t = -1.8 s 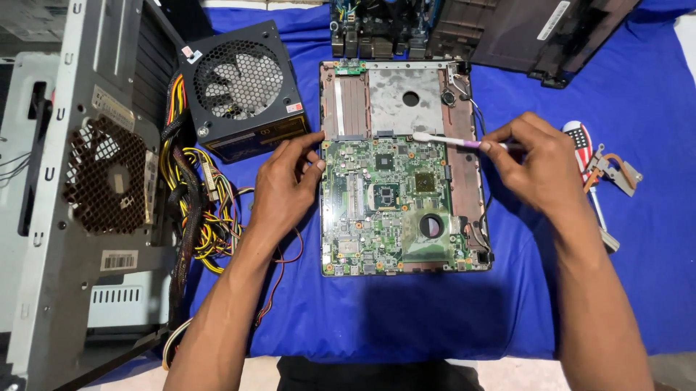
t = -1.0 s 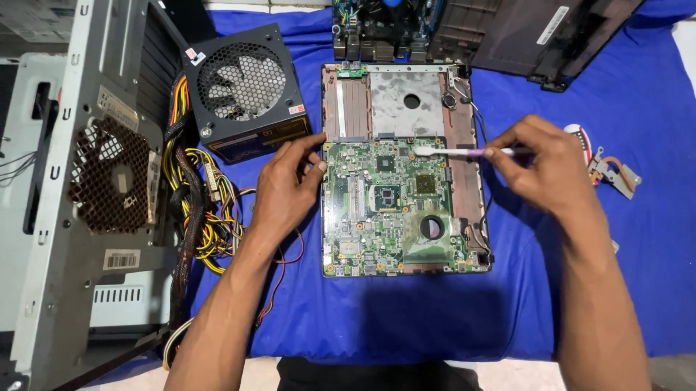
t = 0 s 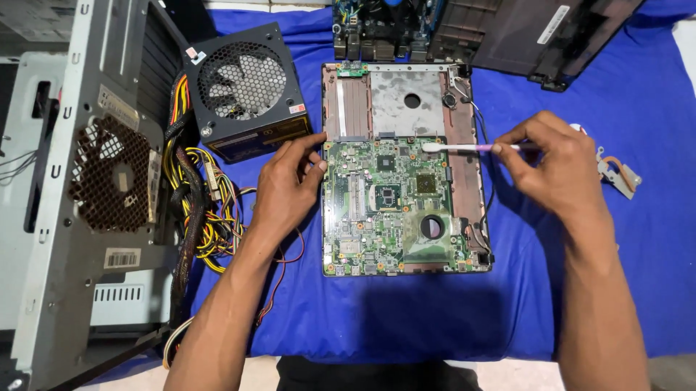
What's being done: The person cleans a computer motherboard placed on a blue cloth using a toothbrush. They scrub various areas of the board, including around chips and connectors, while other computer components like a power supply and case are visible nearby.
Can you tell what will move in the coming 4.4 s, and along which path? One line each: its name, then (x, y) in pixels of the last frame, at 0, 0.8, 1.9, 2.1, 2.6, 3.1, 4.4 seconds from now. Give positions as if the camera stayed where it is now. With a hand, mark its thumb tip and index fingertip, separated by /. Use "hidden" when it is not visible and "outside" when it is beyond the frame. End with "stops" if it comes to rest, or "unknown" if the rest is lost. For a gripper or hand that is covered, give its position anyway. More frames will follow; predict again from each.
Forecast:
white and purple toothbrush: (478, 148) (477, 145) (446, 162) (453, 149) (433, 149) stops
right hand: (498, 145)/(503, 145) (497, 145)/(500, 144) (459, 164)/(465, 160) (469, 151)/(473, 149) (455, 156)/(448, 151) stops

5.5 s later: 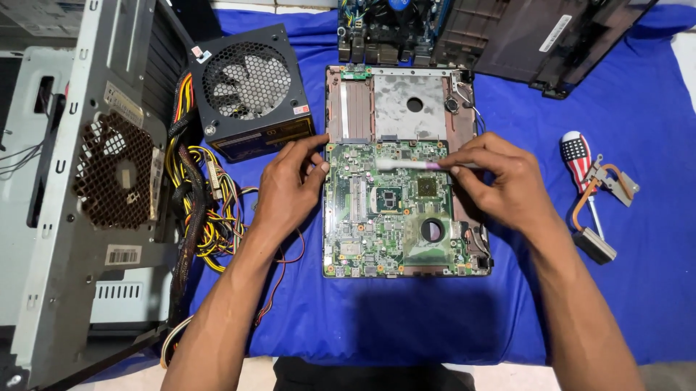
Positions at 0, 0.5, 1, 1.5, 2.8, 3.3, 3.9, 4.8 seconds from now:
white and purple toothbrush: (430, 165) (421, 163) (416, 158) (419, 152) (454, 190) (404, 207) (407, 215) (385, 260)
right hand: (451, 169)/(442, 164) (443, 169)/(431, 164) (454, 168)/(430, 160) (459, 165)/(432, 154) (487, 183)/(464, 180) (441, 198)/(417, 199) (440, 252)/(413, 219) (403, 313)/(389, 270)

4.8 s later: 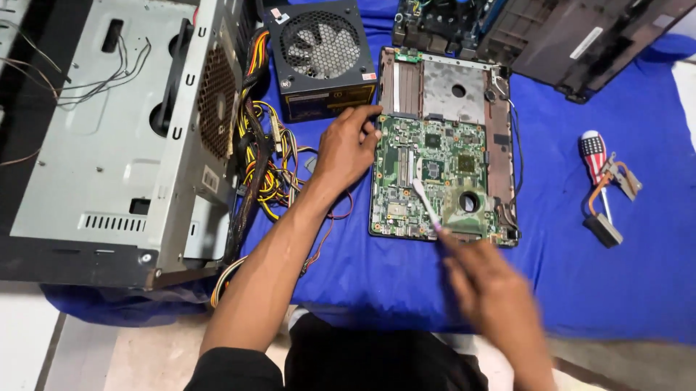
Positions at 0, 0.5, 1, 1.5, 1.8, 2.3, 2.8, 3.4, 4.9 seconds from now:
white and purple toothbrush: (435, 220) (451, 237) (426, 227) (401, 262) (389, 254) (437, 210) (455, 208) (441, 210) (502, 248)
right hand: (448, 268)/(438, 229) (492, 265)/(469, 240) (466, 247)/(444, 226) (412, 306)/(409, 272) (381, 298)/(393, 262) (478, 236)/(453, 210) (496, 231)/(472, 208) (472, 232)/(455, 209) (534, 267)/(514, 251)

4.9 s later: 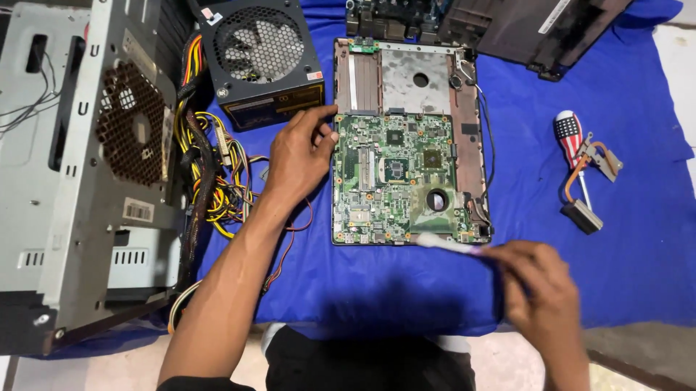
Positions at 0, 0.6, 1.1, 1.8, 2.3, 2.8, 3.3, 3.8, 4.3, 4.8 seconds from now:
white and purple toothbrush: (470, 250) (439, 254) (399, 253) (492, 260) (481, 268) (476, 253) (471, 254) (478, 200) (465, 195) (465, 181)
right hand: (503, 268)/(481, 252) (474, 270)/(451, 255) (438, 274)/(411, 252) (519, 284)/(508, 263) (491, 312)/(492, 280) (483, 284)/(483, 257) (473, 287)/(476, 259) (480, 223)/(481, 204) (465, 218)/(468, 205) (465, 203)/(467, 191)

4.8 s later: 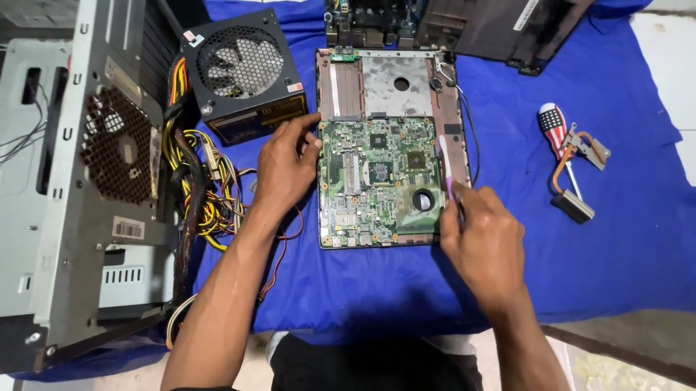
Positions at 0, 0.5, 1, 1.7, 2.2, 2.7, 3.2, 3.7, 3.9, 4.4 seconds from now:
white and purple toothbrush: (449, 181) (464, 125) (430, 114) (392, 120) (429, 116) (447, 112) (459, 110) (480, 112) (476, 113) (434, 127)
right hand: (450, 203)/(452, 190) (485, 137)/(471, 122) (450, 120)/(437, 111) (419, 128)/(406, 123) (460, 120)/(442, 108) (475, 112)/(457, 104) (487, 112)/(469, 103) (504, 115)/(487, 103) (501, 116)/(482, 105) (455, 130)/(441, 122)

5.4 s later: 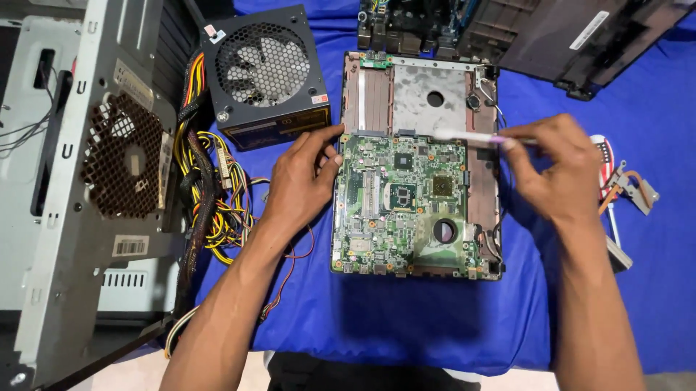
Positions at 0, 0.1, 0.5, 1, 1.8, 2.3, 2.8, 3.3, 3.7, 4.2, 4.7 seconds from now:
white and purple toothbrush: (489, 138) (481, 143) (485, 139) (506, 146) (521, 133) (512, 116) (524, 92) (441, 85) (397, 71) (388, 87) (379, 148)
right hand: (507, 139)/(503, 133) (496, 141)/(491, 137) (503, 137)/(499, 134) (524, 143)/(520, 140) (540, 134)/(538, 133) (528, 118)/(525, 114) (546, 104)/(533, 91) (471, 113)/(445, 88) (432, 95)/(404, 75) (421, 102)/(395, 85) (418, 167)/(385, 152)

